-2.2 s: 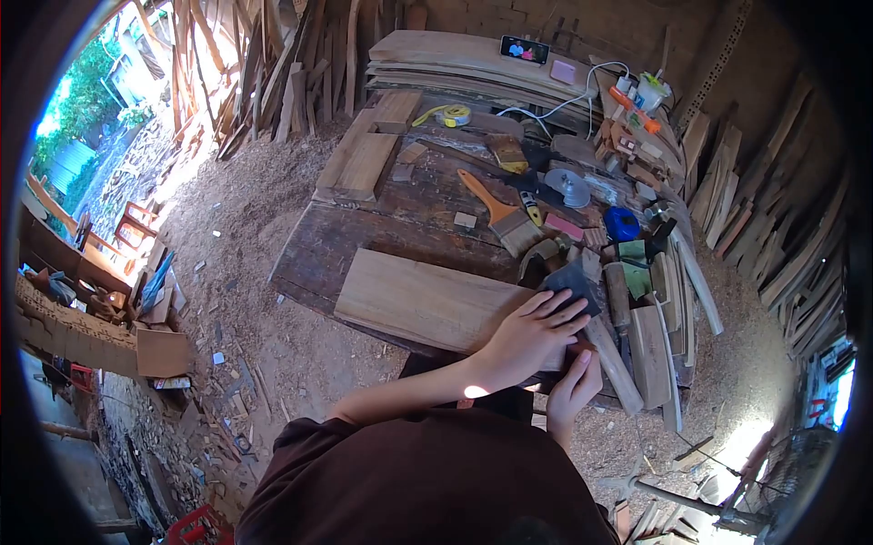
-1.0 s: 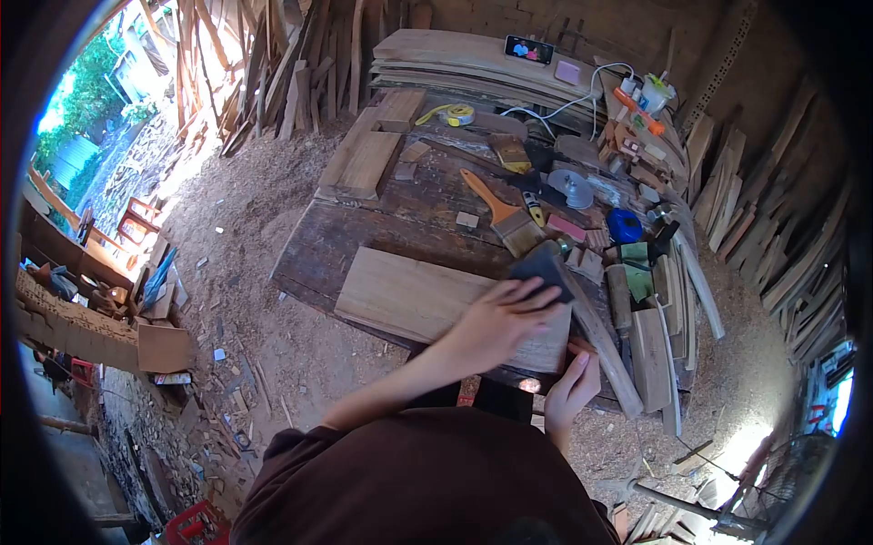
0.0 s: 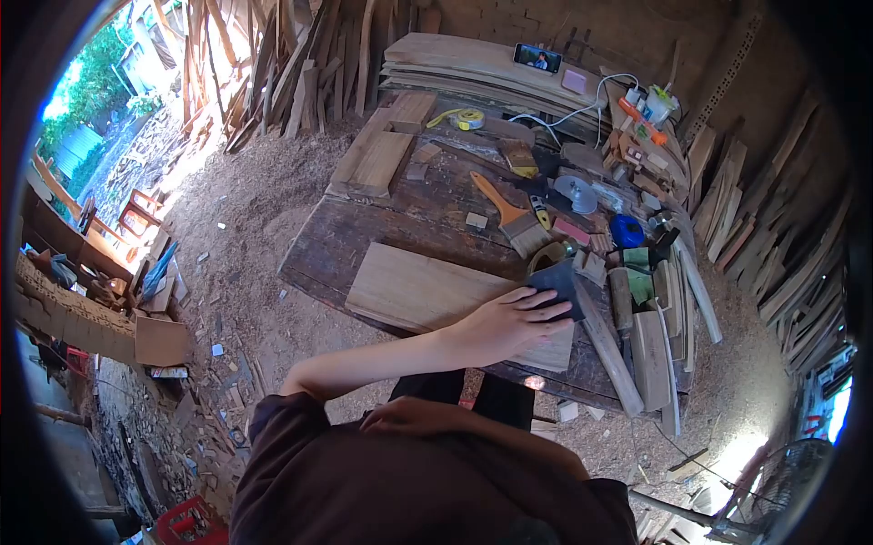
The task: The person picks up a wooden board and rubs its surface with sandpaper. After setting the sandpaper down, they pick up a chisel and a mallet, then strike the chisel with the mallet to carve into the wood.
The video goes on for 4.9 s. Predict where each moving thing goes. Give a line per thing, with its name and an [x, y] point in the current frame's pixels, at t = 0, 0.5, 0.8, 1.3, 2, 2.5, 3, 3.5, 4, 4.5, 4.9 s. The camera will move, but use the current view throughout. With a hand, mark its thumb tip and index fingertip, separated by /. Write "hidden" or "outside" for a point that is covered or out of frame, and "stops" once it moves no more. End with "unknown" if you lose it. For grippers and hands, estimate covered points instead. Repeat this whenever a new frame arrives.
dark sandpaper sheet: [557, 293] [550, 292] [571, 300] [449, 278] [456, 280] [532, 295] [568, 301] [424, 252] [574, 293] [441, 256] [533, 280]
left hand: [539, 343]/[568, 321] [533, 334]/[562, 315] [548, 346]/[580, 330] [436, 332]/[465, 305] [443, 332]/[475, 307] [506, 343]/[542, 325] [540, 340]/[572, 327] [416, 307]/[445, 281] [558, 332]/[587, 316] [437, 311]/[461, 282] [527, 331]/[549, 300]
right hand: [376, 429]/[367, 429] [343, 485]/[334, 491] [356, 490]/[349, 498] [344, 491]/[341, 494] [343, 492]/[341, 494] [344, 488]/[344, 491] [344, 486]/[342, 489] [346, 491]/[340, 495] [422, 420]/[406, 407] [589, 344]/[591, 312] [578, 338]/[596, 295]

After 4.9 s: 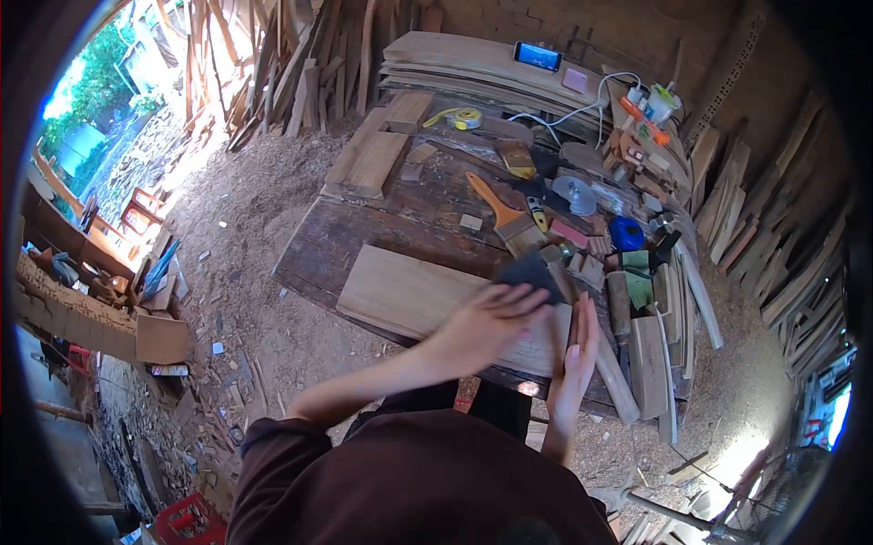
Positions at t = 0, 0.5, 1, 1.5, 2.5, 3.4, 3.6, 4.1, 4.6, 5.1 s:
dark sandpaper sheet: [527, 285] [383, 250] [554, 298] [357, 261] [390, 260] [420, 265] [545, 291] [365, 259] [563, 295] [368, 264]
left hand: [520, 337]/[543, 306] [413, 290]/[415, 259] [561, 355]/[577, 318] [378, 283]/[370, 241] [422, 285]/[427, 250] [451, 295]/[454, 261] [559, 335]/[568, 304] [405, 275]/[402, 241] [576, 338]/[584, 303] [411, 276]/[404, 244]
right hand: [571, 346]/[591, 301] [581, 350]/[598, 302] [594, 350]/[600, 305] [593, 340]/[584, 302] [592, 339]/[574, 308] [594, 341]/[580, 308] [595, 343]/[585, 310] [593, 342]/[579, 311] [597, 345]/[584, 316] [596, 343]/[574, 316]

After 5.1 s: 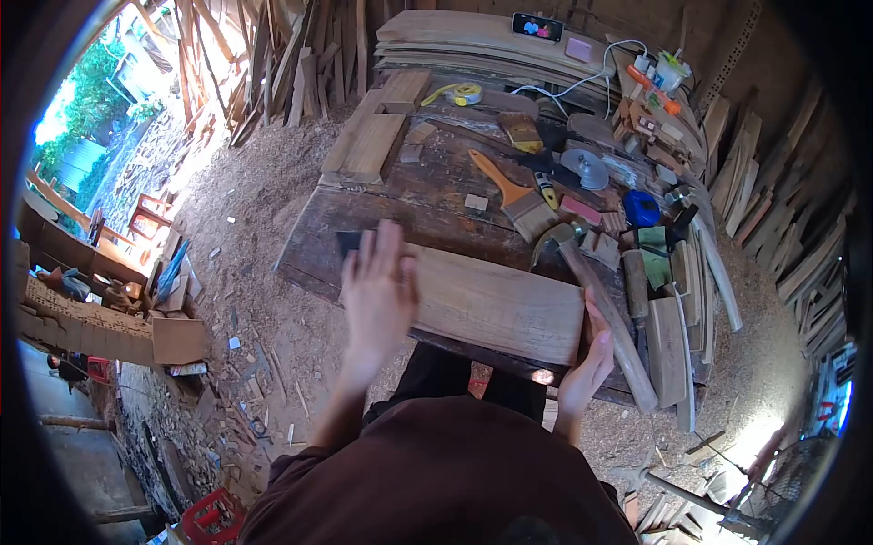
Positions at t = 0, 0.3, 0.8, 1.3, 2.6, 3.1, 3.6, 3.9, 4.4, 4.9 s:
dark sandpaper sheet: [367, 255] [566, 280] [347, 249] [561, 277] [356, 246] [530, 271] [481, 255] [537, 272] [499, 261] [346, 255]
left hand: [412, 264]/[404, 231] [580, 327]/[588, 288] [390, 255]/[379, 222] [577, 323]/[586, 287] [401, 251]/[392, 219] [551, 311]/[558, 275] [512, 291]/[515, 253] [558, 312]/[566, 275] [526, 296]/[529, 258] [392, 267]/[386, 232]

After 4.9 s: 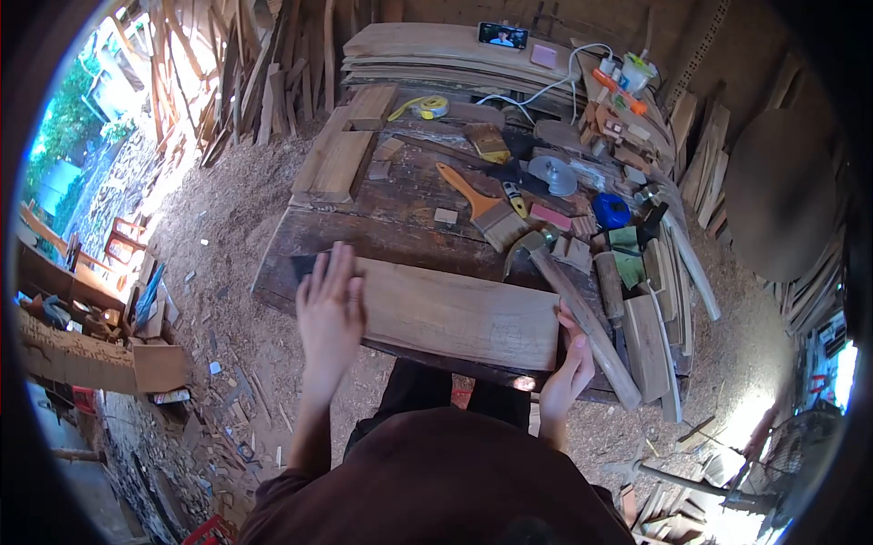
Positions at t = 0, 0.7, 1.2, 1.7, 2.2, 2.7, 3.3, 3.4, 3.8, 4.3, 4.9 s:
light wooden board: [439, 312] [478, 317] [434, 312] [432, 312] [435, 311] [439, 314] [444, 306] [448, 296] [457, 288] [450, 293] [457, 297]
dark sandpaper sheet: [321, 277] [419, 312] [533, 318] [348, 296] [407, 301] [302, 307] [299, 268] [309, 246] [362, 224] [373, 243] [406, 248]
left hand: [366, 286]/[359, 252] [449, 339]/[452, 300] [554, 365]/[562, 326] [394, 323]/[388, 283] [440, 334]/[438, 293] [337, 333]/[317, 298] [312, 271]/[307, 253] [317, 251]/[314, 230] [395, 253]/[388, 220] [421, 278]/[407, 241] [444, 271]/[434, 239]
right hand: [584, 336]/[559, 316] [574, 335]/[566, 315] [588, 339]/[565, 316] [586, 338]/[560, 317] [585, 338]/[564, 315] [518, 379]/[561, 337] [538, 350]/[580, 326] [540, 331]/[585, 304] [523, 330]/[571, 293] [521, 338]/[567, 303] [522, 338]/[563, 306]

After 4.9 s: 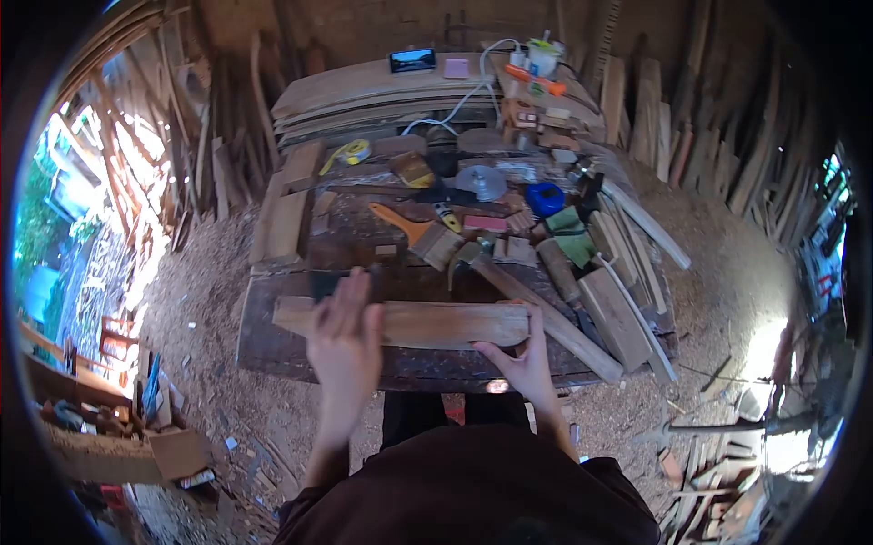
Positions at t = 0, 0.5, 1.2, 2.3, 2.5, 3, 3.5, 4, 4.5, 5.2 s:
light wooden board: [404, 323] [400, 327] [399, 326] [393, 328] [393, 328] [392, 325] [388, 322] [397, 345] [395, 330] [398, 331]
dark sandpaper sheet: [340, 292] [337, 294] [494, 298] [262, 314] [305, 302] [445, 309] [269, 338] [276, 333] [358, 318] [284, 342]
left hand: [377, 304]/[363, 278] [367, 314]/[359, 285] [513, 333]/[511, 294] [292, 324]/[282, 298] [344, 323]/[326, 290] [478, 350]/[467, 306] [271, 327]/[283, 326] [287, 326]/[288, 318] [397, 340]/[375, 302] [311, 350]/[294, 322]
right hand: [474, 345]/[508, 304] [473, 351]/[504, 307] [479, 351]/[499, 312] [468, 350]/[501, 308] [468, 348]/[501, 307] [472, 350]/[505, 310] [478, 336]/[518, 278] [489, 323]/[512, 289] [523, 307]/[503, 291] [534, 309]/[500, 289]

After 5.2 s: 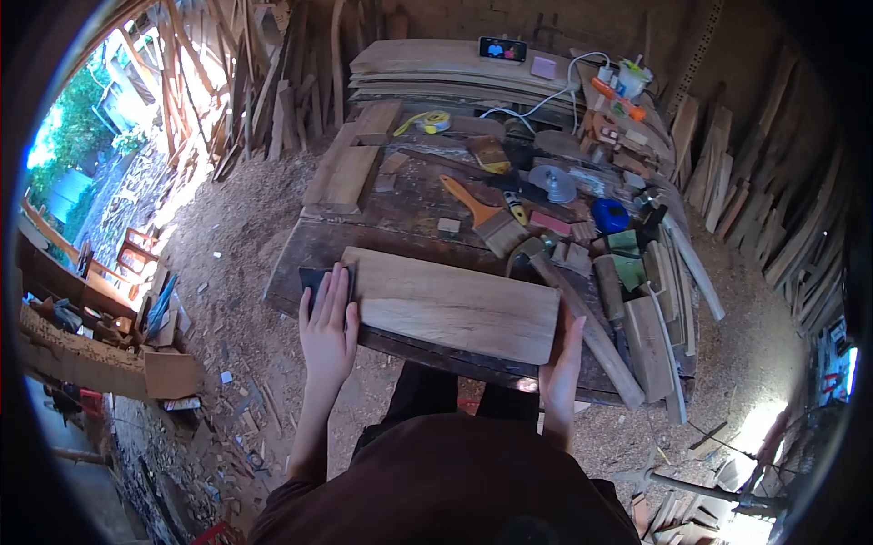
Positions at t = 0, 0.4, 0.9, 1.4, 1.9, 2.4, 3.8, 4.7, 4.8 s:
dark sandpaper sheet: [326, 290] [542, 314] [322, 288] [497, 299] [459, 273] [391, 262] [548, 294] [519, 294] [458, 280]
left hand: [352, 305]/[343, 272] [554, 363]/[559, 318] [370, 305]/[351, 268] [519, 338]/[522, 296] [488, 315]/[487, 272] [421, 283]/[416, 245] [563, 336]/[573, 303] [538, 332]/[547, 295] [485, 309]/[487, 273]

